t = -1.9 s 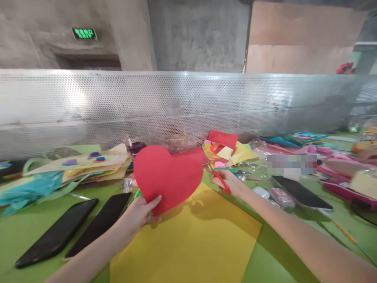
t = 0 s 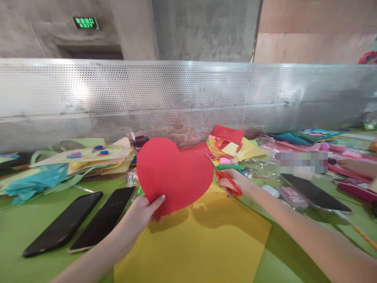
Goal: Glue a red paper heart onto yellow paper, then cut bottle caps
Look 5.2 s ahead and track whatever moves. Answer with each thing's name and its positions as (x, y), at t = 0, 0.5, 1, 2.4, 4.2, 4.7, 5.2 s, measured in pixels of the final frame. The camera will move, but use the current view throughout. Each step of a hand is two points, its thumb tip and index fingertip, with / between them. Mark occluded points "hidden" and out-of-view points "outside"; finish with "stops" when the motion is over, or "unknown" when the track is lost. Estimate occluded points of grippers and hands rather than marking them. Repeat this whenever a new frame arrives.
red paper heart: (174, 177) (174, 177) (173, 176) (173, 170) (129, 145) (41, 122) (85, 140)
large yellow paper sheet: (191, 244) (191, 244) (191, 244) (191, 244) outside (173, 275) (166, 261)
left hand: (172, 196)/(167, 200) (171, 196)/(167, 199) (170, 195)/(167, 198) (172, 192)/(171, 189) (125, 168)/(127, 164) (58, 163)/(53, 159) unknown
right hand: (212, 181)/(217, 186) (212, 181)/(215, 186) (212, 180)/(219, 187) (214, 180)/(213, 180) (193, 189)/(193, 186) unknown

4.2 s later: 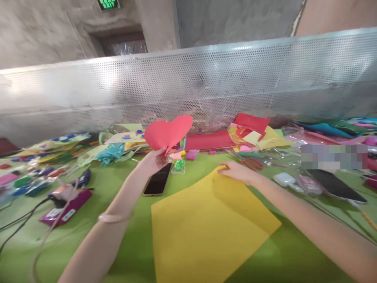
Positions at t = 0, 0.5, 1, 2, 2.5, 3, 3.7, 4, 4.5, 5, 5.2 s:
red paper heart: (168, 133) (119, 117) (144, 129) (186, 151) (184, 153) (212, 151) (205, 173) (210, 162) (202, 164) (202, 158) (201, 158)
red-handled scissors: (249, 162) (249, 162) (249, 162) (245, 161) (231, 151) (227, 164) (243, 153) (244, 153) stops
large yellow paper sheet: (209, 224) (206, 216) (203, 207) (213, 216) stops
left hand: (167, 150)/(168, 147) (128, 143)/(129, 142) unknown

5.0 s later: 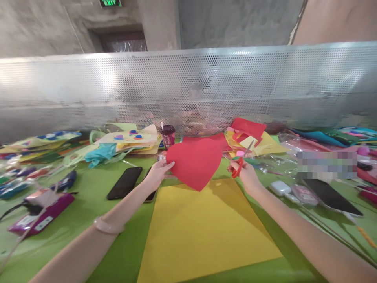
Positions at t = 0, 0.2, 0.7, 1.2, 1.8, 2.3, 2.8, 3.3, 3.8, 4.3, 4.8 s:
red paper heart: (196, 163) (196, 163) (197, 163) (198, 164) (199, 165) (198, 166) (197, 171) (197, 169) (196, 166) (194, 157) (207, 167)
red-handled scissors: (240, 163) (239, 163) (236, 166) (235, 165) (235, 166) (236, 166) (237, 164) (236, 165) (235, 165) (208, 186) (236, 168)
left hand: (177, 162)/(177, 161) (177, 163)/(177, 161) (178, 163)/(177, 161) (179, 163)/(178, 161) (179, 162)/(179, 161) (179, 162)/(178, 161) (180, 164)/(178, 162) (179, 163)/(178, 161) (178, 163)/(176, 161) (195, 181)/(199, 170) (196, 180)/(188, 167)
right hand: (229, 160)/(228, 159) (228, 160)/(227, 160) (225, 163)/(224, 162) (224, 163)/(223, 162) (225, 162)/(223, 162) (225, 162)/(223, 161) (227, 162)/(226, 160) (226, 163)/(226, 161) (226, 163)/(226, 161) (202, 194)/(200, 180) (222, 164)/(220, 165)

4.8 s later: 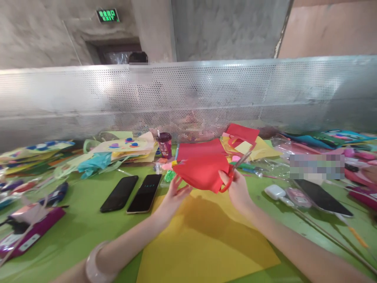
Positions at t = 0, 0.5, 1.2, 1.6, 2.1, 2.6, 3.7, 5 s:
red paper heart: (203, 173) (196, 176) (199, 187) (199, 190) (199, 191) (199, 191) (199, 191) (187, 161)
red-handled scissors: (231, 173) (223, 178) (223, 180) (222, 180) (223, 180) (223, 180) (224, 180) (220, 187)
left hand: (193, 187)/(184, 174) (189, 182)/(187, 176) (191, 188)/(191, 189) (193, 190)/(194, 191) (193, 191)/(194, 193) (193, 191)/(196, 189) (193, 191)/(194, 190) (180, 174)/(180, 176)
right hand: (217, 170)/(216, 171) (212, 175)/(210, 174) (213, 175)/(211, 174) (213, 176)/(212, 176) (213, 176)/(211, 176) (213, 175)/(211, 175) (213, 176)/(211, 175) (209, 181)/(207, 186)

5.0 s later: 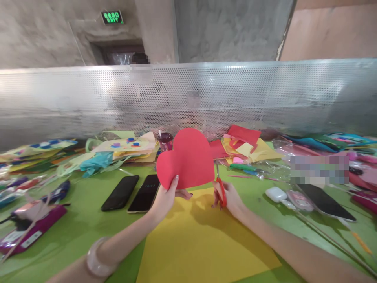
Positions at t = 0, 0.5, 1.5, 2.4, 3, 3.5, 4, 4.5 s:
left hand: (181, 174)/(181, 177) (181, 175)/(182, 179) (183, 176)/(186, 188) stops

